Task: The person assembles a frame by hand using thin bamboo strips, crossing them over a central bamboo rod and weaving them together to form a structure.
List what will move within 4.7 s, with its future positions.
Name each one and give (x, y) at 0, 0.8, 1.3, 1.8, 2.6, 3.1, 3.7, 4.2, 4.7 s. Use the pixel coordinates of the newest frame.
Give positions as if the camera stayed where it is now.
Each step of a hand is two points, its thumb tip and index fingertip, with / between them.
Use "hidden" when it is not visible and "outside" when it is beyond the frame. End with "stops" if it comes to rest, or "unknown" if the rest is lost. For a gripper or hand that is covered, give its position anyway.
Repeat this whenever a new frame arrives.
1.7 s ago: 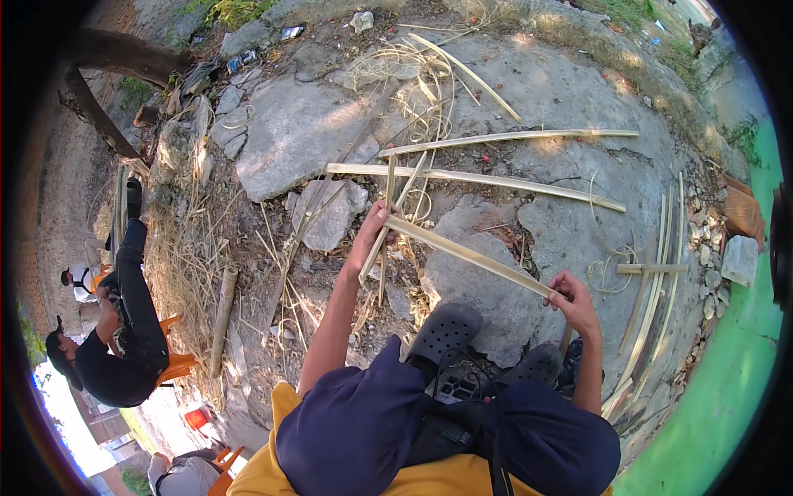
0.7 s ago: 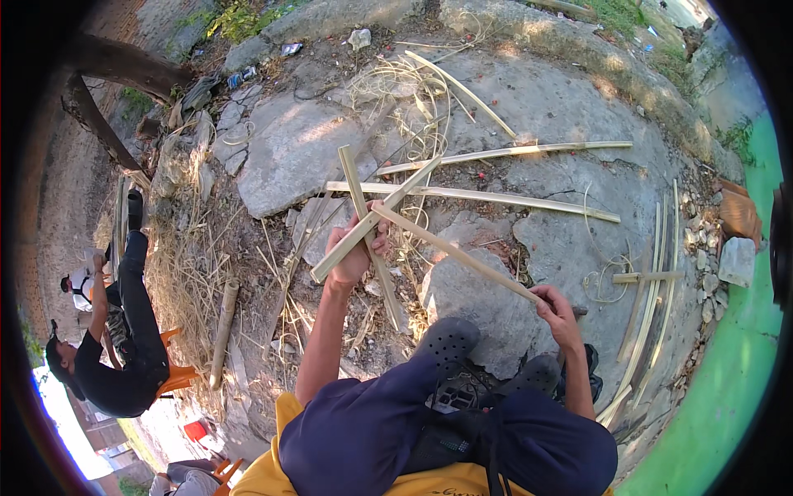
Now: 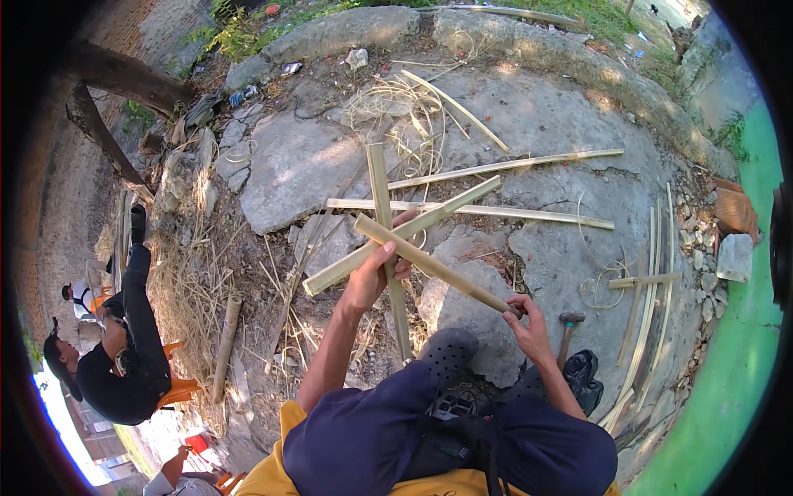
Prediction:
crossed pair of bamboo strips: (389, 241) (402, 248) (403, 250) (407, 255) (398, 247) (395, 246) (392, 245) (385, 235) (385, 236)
left hand: (395, 239)/(408, 213) (401, 244)/(417, 226) (402, 246)/(417, 232) (406, 252)/(417, 231) (399, 243)/(410, 224) (395, 241)/(404, 222) (392, 237)/(405, 220) (381, 226)/(395, 215) (383, 227)/(395, 216)

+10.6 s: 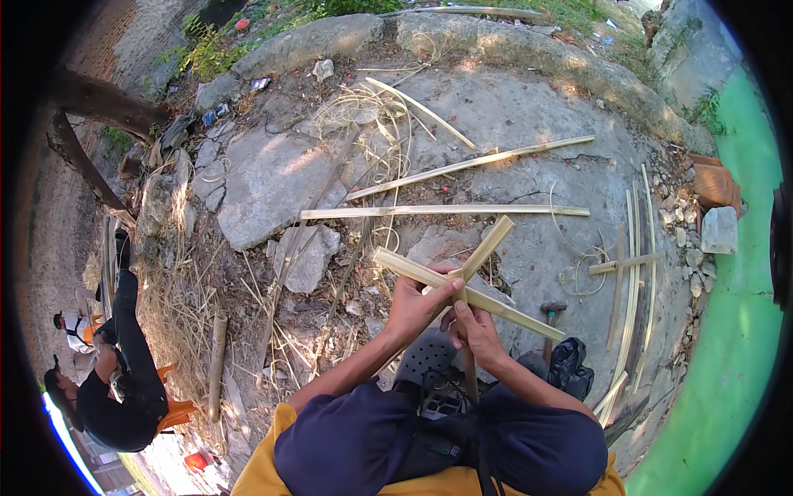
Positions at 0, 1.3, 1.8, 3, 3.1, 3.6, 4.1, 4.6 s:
left hand: (458, 279)/(456, 268) (452, 290)/(456, 284) (452, 291)/(455, 287) stops
right hand: (460, 298)/(446, 304) (469, 293)/(448, 309) (468, 295)/(451, 318) (467, 297)/(457, 331) (467, 297)/(457, 331) (467, 298)/(452, 322) stops

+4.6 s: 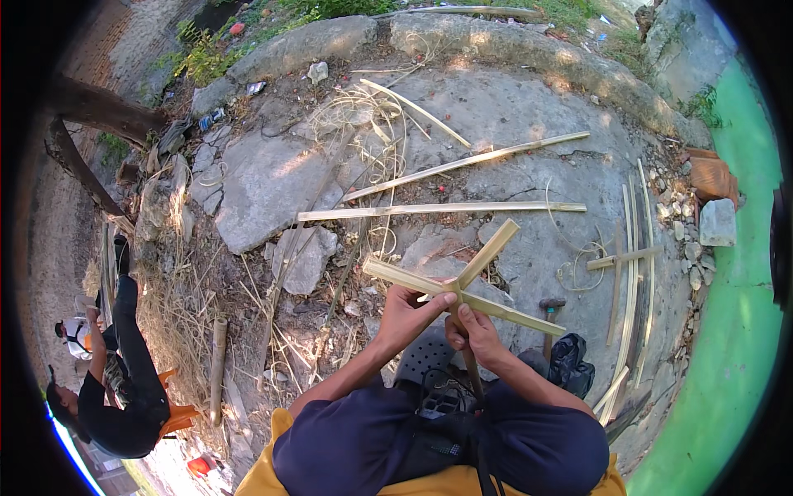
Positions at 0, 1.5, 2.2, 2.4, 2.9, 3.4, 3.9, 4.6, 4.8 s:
bamboo rod: (466, 342) (478, 336) (568, 290) (561, 310) (548, 317) stops
crossed pair of bamboo strips: (455, 293) (444, 284) (398, 256) (375, 257) (394, 259) (394, 248) (408, 237) (385, 231) (397, 245)
crossed pair of bamboo strips: (618, 259) (618, 259) (618, 259) (618, 259) (628, 258) (635, 242) (542, 244) (582, 244) (562, 257)
left hand: (450, 294)/(451, 279) (439, 289)/(450, 269) (401, 270)/(400, 243) (374, 267)/(368, 242) (390, 268)/(385, 247) (390, 256)/(386, 238) (414, 247)/(401, 215) (396, 233)/(389, 206) (401, 244)/(392, 219)
right hand: (463, 300)/(450, 324) (473, 293)/(447, 298) (552, 242)/(540, 255) (537, 264)/(535, 270) (605, 265)/(617, 258) (624, 266)/(630, 259) (548, 283)/(550, 261) (574, 276)/(575, 257) (553, 286)/(556, 268)

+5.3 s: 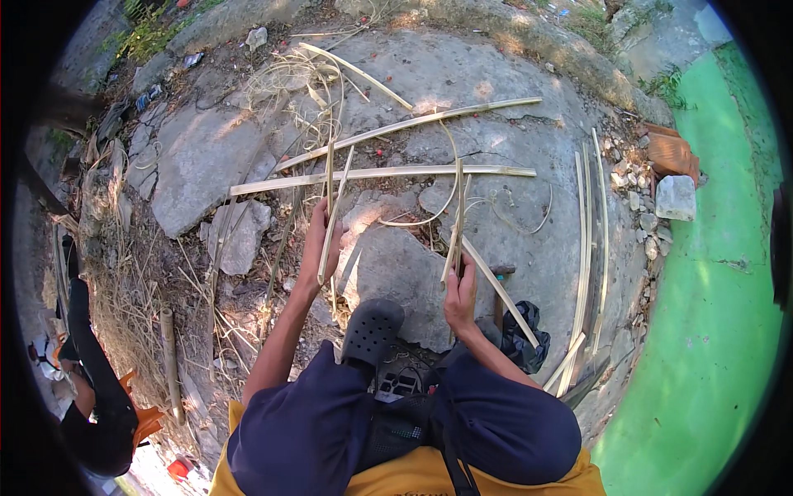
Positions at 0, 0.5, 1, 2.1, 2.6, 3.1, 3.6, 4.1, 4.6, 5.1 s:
bamboo rod: (501, 290) (501, 290) (501, 290) (501, 290) (489, 277) (501, 205) (349, 212) (374, 209) stops
crossed pair of bamboo strips: (331, 223) (327, 219) (322, 218) (314, 216) (314, 216) (317, 212) (314, 214) (322, 206) (315, 203) (306, 204)
crossed pair of bamboo strips: (458, 226) (441, 236) (444, 241) (430, 238) (419, 219) stops
left hand: (338, 219)/(333, 194) (340, 217)/(336, 201) (332, 212)/(331, 200) (321, 208)/(323, 196) (319, 209)/(322, 199) (323, 206)/(323, 193) (323, 210)/(314, 192) (325, 207)/(316, 187) (332, 206)/(319, 180) (323, 198)/(319, 182)
right hand: (452, 267)/(455, 252) (434, 264)/(434, 250) (427, 265)/(428, 247) (408, 263)/(415, 245) (487, 266)/(492, 257) (496, 210)/(493, 180) (356, 222)/(343, 190) (378, 216)/(359, 196) (393, 226)/(384, 184) (415, 229)/(435, 171)

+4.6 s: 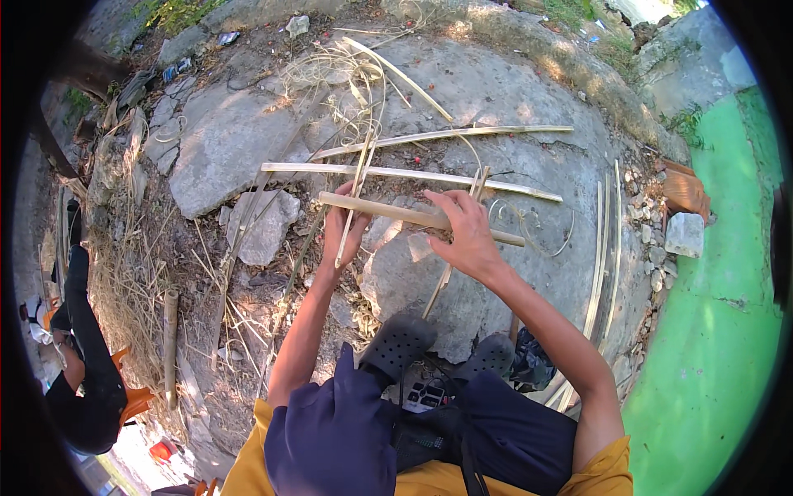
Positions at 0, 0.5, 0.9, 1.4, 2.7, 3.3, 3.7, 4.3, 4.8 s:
bamboo rod: (423, 218) (421, 219) (415, 217) (413, 215) (404, 213) (404, 212) (408, 211) (405, 211) (397, 206)
crossed pair of bamboo strips: (353, 202) (345, 201) (338, 198) (335, 197) (315, 188) (308, 184) (311, 184) stops
crossed pair of bamboo strips: (461, 227) (461, 227) (474, 239) (476, 239) (484, 244) (478, 244) (480, 244) (481, 243) (474, 240)
left hand: (371, 207)/(359, 179) (366, 199)/(358, 181) (348, 191)/(348, 176) (342, 188)/(346, 177) (313, 177)/(320, 167) (307, 179)/(316, 181) (315, 181)/(315, 173) (319, 186)/(312, 175) (338, 200)/(315, 178)
right hand: (433, 235)/(430, 193) (454, 240)/(481, 186) (462, 251)/(502, 201) (470, 257)/(504, 218) (482, 258)/(490, 238) (487, 241)/(488, 231) (490, 240)/(493, 231) (492, 236)/(490, 233) (481, 230)/(481, 227)

